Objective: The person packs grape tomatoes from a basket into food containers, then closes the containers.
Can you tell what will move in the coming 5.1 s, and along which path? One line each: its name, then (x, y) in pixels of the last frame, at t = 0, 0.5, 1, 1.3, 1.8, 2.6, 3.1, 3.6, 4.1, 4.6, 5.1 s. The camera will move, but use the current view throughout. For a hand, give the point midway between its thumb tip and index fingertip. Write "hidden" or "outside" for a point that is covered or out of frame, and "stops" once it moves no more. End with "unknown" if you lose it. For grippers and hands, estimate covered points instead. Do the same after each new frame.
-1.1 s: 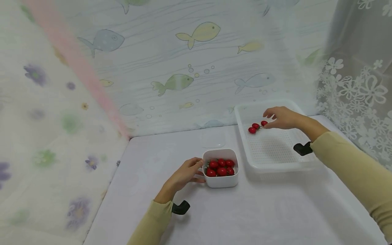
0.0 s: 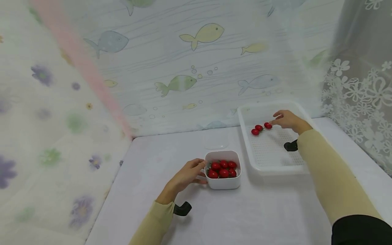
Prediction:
red grape tomato: (268, 126) (268, 126) (266, 130) (265, 131) (265, 129) (264, 129) (261, 130) (255, 138) (250, 147) (241, 156) (230, 159)
right hand: (270, 120) (267, 123) (265, 130) (264, 132) (263, 129) (262, 130) (260, 131) (254, 140) (249, 149) (241, 156) (228, 160)

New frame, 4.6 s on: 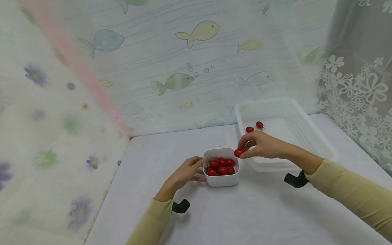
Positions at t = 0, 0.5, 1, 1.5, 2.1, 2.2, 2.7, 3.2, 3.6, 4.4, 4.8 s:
red grape tomato: (238, 153) (227, 156) (219, 161) (212, 165) (216, 167) stops
right hand: (238, 153) (225, 157) (215, 164) (209, 166) (219, 163) (222, 161) (234, 149) (248, 132) (254, 121) (259, 119) (258, 124)

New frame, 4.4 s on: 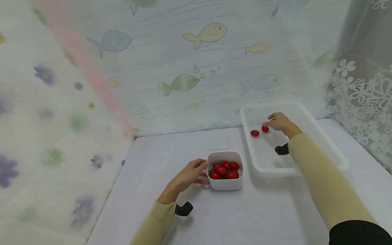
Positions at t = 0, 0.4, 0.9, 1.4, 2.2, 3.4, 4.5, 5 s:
red grape tomato: (265, 129) (264, 128) (264, 132) (266, 125) (267, 124) (250, 140) (231, 162) (228, 164)
right hand: (265, 122) (264, 127) (263, 132) (263, 126) (264, 124) (249, 143) (230, 164) (226, 167)

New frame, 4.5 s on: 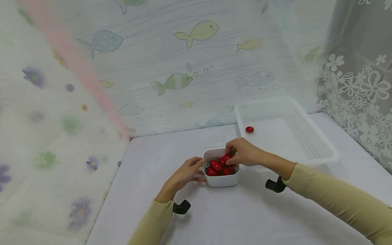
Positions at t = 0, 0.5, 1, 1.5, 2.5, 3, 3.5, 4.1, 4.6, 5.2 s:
right hand: (225, 161) (221, 164) (213, 165) (226, 159) (252, 135) (257, 125) (254, 122) (252, 125) (248, 129) (246, 134)

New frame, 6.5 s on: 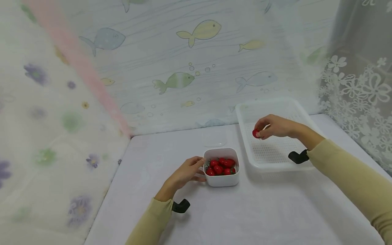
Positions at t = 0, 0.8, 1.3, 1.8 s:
red grape tomato: (256, 133) (246, 139) (225, 146) (218, 157)
right hand: (254, 134) (244, 142) (224, 148) (215, 159)

